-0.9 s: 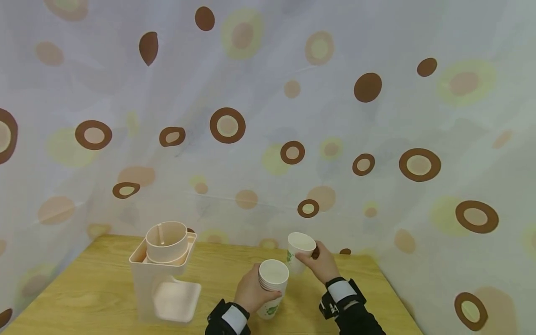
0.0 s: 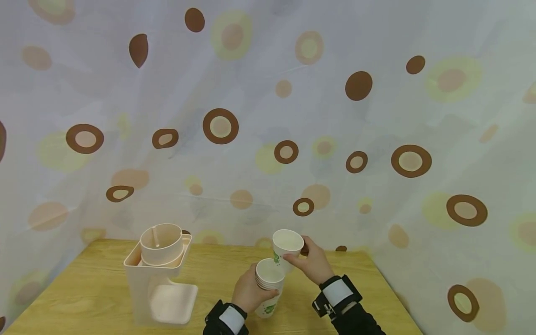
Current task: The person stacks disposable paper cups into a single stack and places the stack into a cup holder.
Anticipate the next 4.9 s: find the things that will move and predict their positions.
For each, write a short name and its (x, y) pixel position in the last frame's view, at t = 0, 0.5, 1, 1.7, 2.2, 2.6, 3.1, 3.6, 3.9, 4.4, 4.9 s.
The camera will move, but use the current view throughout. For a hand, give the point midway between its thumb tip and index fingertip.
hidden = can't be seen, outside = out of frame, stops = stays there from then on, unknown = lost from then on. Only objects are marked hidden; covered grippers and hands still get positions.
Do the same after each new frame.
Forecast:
stack of white paper cups: (269, 288) (269, 288) (268, 290) (269, 292) (268, 290) (269, 288) (269, 288) (268, 288) (268, 288) (268, 287) (259, 280)
white paper cup with green logo: (286, 250) (282, 252) (276, 256) (272, 267) (271, 267) hidden hidden hidden hidden hidden hidden
left hand: (278, 274) (278, 274) (277, 274) (277, 273) (275, 277) (275, 279) (275, 279) (275, 279) (275, 279) (274, 283) (267, 277)
right hand: (293, 244) (290, 244) (283, 248) (279, 260) (278, 264) (278, 265) (278, 264) (278, 265) (278, 265) (279, 265) (285, 267)

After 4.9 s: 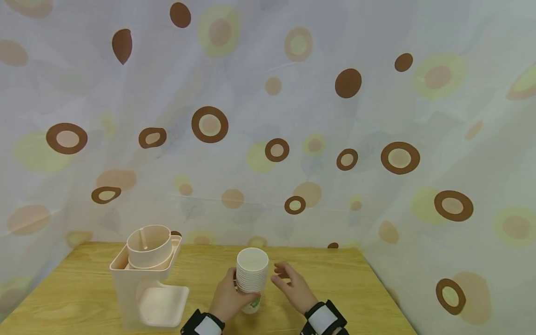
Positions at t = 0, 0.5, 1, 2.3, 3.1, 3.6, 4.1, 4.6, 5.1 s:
stack of white paper cups: (251, 280) (234, 268) (188, 235) (145, 211) (153, 224) (150, 223) (151, 228) stops
left hand: (258, 277) (242, 264) (199, 233) (154, 209) (161, 225) (160, 227) (159, 232) (160, 217) (158, 222)
right hand: (277, 265) (281, 291) stops

